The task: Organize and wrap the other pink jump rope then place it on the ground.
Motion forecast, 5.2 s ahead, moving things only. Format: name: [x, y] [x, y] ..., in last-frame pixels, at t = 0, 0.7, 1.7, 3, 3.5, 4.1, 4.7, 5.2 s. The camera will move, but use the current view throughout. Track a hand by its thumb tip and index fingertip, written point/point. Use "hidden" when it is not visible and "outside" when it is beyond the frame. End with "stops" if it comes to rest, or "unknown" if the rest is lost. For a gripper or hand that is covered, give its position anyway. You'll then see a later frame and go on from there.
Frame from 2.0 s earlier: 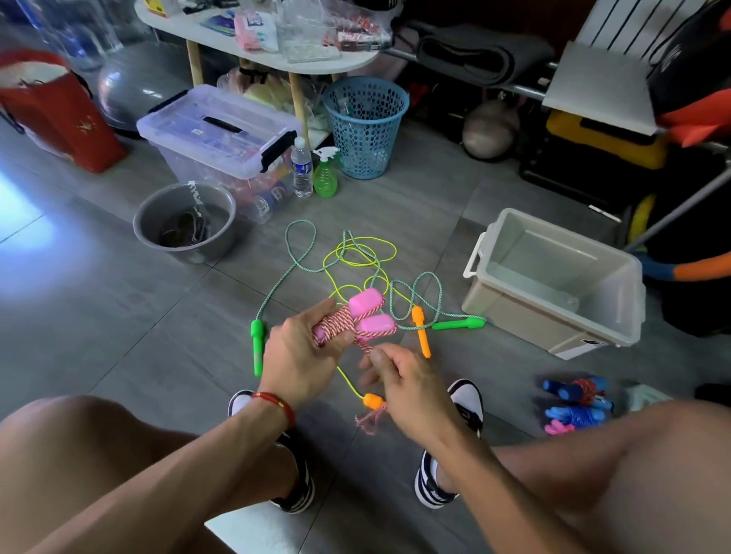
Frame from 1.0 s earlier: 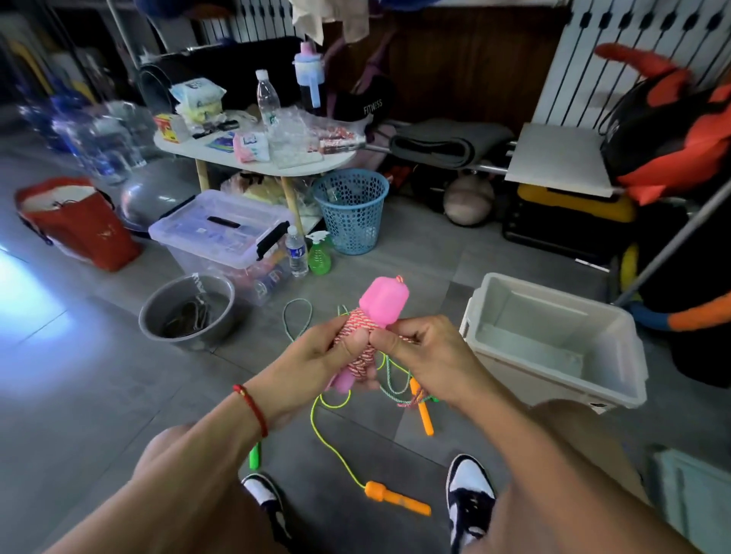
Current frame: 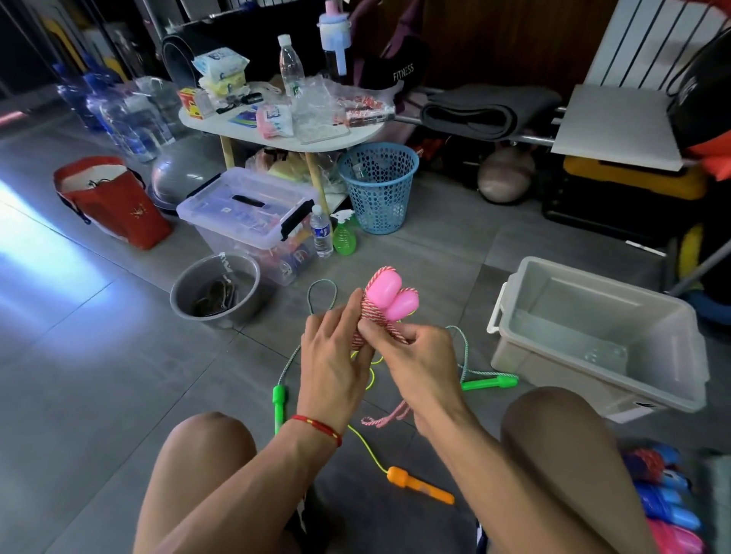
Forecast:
pink jump rope with red-and-white striped cord: [380, 313] [374, 324] [392, 316] [381, 322] [373, 326] [367, 336] [373, 324] [362, 316]
left hand: [368, 331]/[358, 290] [366, 331]/[382, 326] [385, 345]/[374, 297] [368, 348]/[357, 342] [365, 337]/[365, 340] [374, 350]/[370, 348] [350, 332]/[381, 352] [367, 336]/[371, 333]
right hand: [362, 317]/[377, 347] [382, 325]/[378, 339] [371, 317]/[369, 336] [365, 323]/[371, 345] [370, 334]/[374, 340] [380, 352]/[394, 386] [380, 333]/[369, 341] [374, 338]/[378, 368]

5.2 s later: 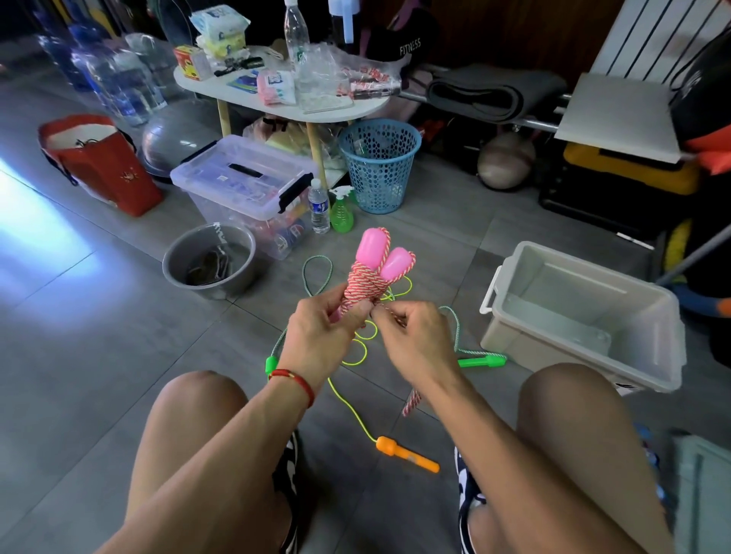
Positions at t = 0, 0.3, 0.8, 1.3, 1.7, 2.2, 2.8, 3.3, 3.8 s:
pink jump rope with red-and-white striped cord: [367, 281] [387, 284] [379, 286] [380, 278] [394, 276] [375, 287] [364, 310] [357, 305] [361, 341]
left hand: [371, 301]/[374, 298] [386, 315]/[367, 276] [353, 293]/[382, 309] [364, 299]/[360, 267] [383, 307]/[372, 271] [366, 309]/[359, 287] [371, 328]/[364, 299] [367, 325]/[359, 293] [372, 315]/[364, 278]
right hand: [378, 304]/[380, 332] [370, 288]/[376, 317] [378, 299]/[372, 308] [375, 300]/[398, 335] [384, 283]/[393, 327] [377, 302]/[383, 327] [375, 320]/[375, 322] [372, 318]/[381, 318] [379, 307]/[391, 312]

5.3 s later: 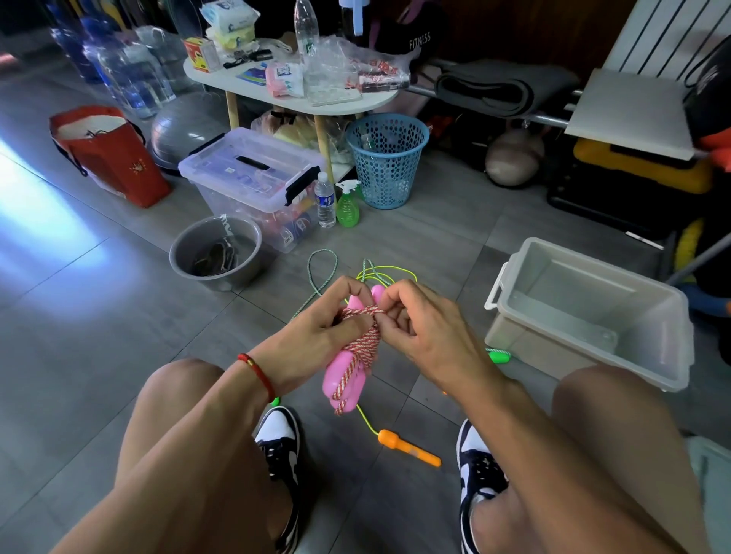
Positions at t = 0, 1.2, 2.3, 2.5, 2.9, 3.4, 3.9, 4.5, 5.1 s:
pink jump rope with red-and-white striped cord: [358, 346] [365, 341] [378, 328] [378, 328] [368, 328] [383, 323] [372, 315] [395, 323] [585, 276]
left hand: [369, 316]/[368, 308] [374, 308]/[364, 304] [400, 327]/[384, 313] [397, 329]/[385, 315] [399, 335]/[379, 317] [402, 326]/[392, 311] [401, 312]/[383, 306] [423, 319]/[402, 291] [548, 316]/[564, 242]
right hand: [379, 314]/[383, 307] [384, 317]/[379, 315] [401, 309]/[399, 305] [401, 310]/[400, 305] [393, 313]/[383, 306] [406, 308]/[402, 302] [404, 301]/[401, 296] [420, 300]/[423, 301] [540, 301]/[540, 249]

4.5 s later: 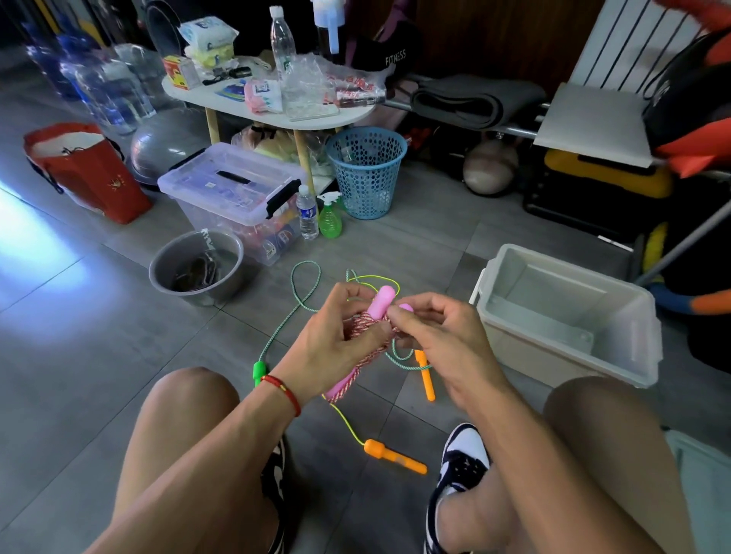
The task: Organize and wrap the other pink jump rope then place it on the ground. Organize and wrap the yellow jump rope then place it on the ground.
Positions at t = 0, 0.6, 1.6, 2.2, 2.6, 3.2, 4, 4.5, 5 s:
pink jump rope with red-and-white striped cord: [363, 331] [537, 280] [596, 535] [643, 523] [671, 533] hidden hidden hidden hidden
yellow jump rope with orange handles: [391, 456] [391, 456] [391, 456] [391, 456] [391, 456] [391, 456] [323, 426] [245, 340] [330, 356]
left hand: [395, 326]/[375, 300] [513, 319]/[524, 248] [585, 406]/[602, 385] [605, 399]/[614, 383] [558, 317]/[573, 313] [297, 374]/[299, 349] [307, 406]/[300, 392] [241, 359]/[248, 363] [320, 380]/[320, 395]
right hand: [392, 308]/[395, 309] [504, 305]/[503, 255] [590, 533]/[582, 530] [616, 507]/[631, 523] [621, 354]/[626, 341] [346, 374]/[345, 381] [314, 400]/[326, 377] [355, 396]/[389, 411] [317, 387]/[336, 392]

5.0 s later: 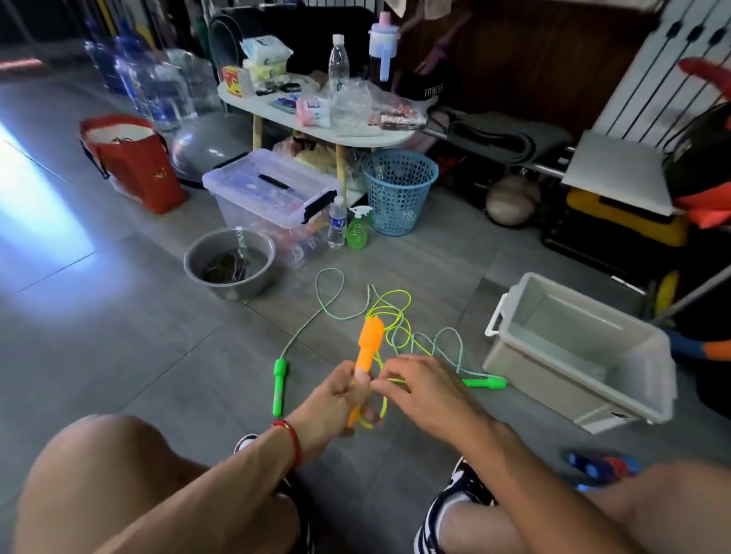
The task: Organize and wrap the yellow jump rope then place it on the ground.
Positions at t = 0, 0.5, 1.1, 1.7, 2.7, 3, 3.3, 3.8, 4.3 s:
yellow jump rope with orange handles: [365, 356] [264, 342] [297, 325] [280, 335] [346, 345] [307, 325] [281, 328] [325, 312] [367, 345]
left hand: [371, 373]/[367, 387] [271, 360]/[270, 370] [308, 345]/[304, 344] [284, 357]/[279, 363] [356, 375]/[346, 375] [309, 362]/[309, 351] [284, 358]/[273, 356] [334, 350]/[331, 339] [379, 379]/[366, 378]
right hand: [371, 378]/[385, 386] [439, 422]/[452, 436] [404, 403]/[427, 412] [410, 378]/[415, 390] [399, 387]/[419, 401] [403, 403]/[425, 419] [448, 406]/[462, 421] [420, 397]/[443, 408] [409, 377]/[411, 383]

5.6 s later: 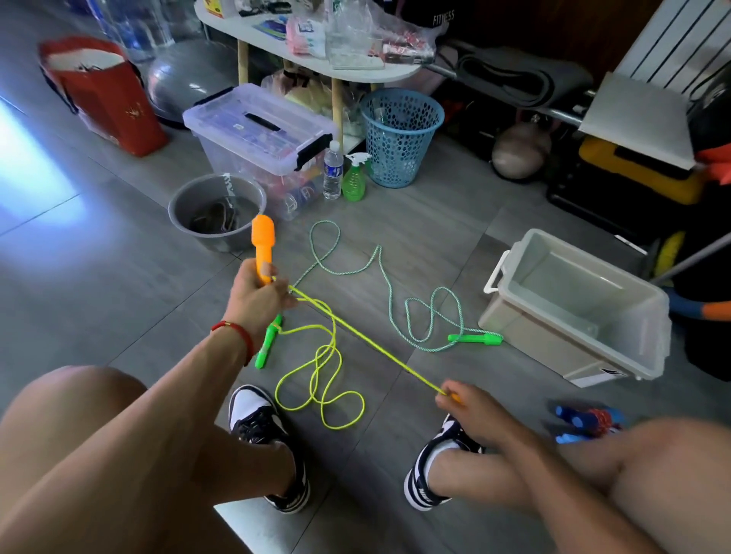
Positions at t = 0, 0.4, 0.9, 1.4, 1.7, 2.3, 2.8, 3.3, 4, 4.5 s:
yellow jump rope with orange handles: [264, 251] [374, 361] [392, 358] [412, 344] [423, 322] [411, 320] [388, 265] [347, 232] [335, 245] [402, 386]
left hand: [279, 287]/[276, 276] [363, 334]/[361, 348] [385, 374]/[382, 378] [411, 351]/[402, 359] [408, 335]/[413, 342] [392, 355]/[389, 361] [392, 299]/[399, 299] [357, 262]/[368, 269] [331, 271]/[336, 269] [361, 400]/[366, 398]
right hand: [437, 399]/[446, 407] [431, 336]/[416, 348] [425, 322]/[428, 333] [432, 295]/[430, 312] [437, 266]/[445, 285] [415, 265]/[432, 287] [433, 252]/[414, 268] [400, 282]/[382, 302] [397, 302]/[408, 313] [408, 325]/[421, 307]

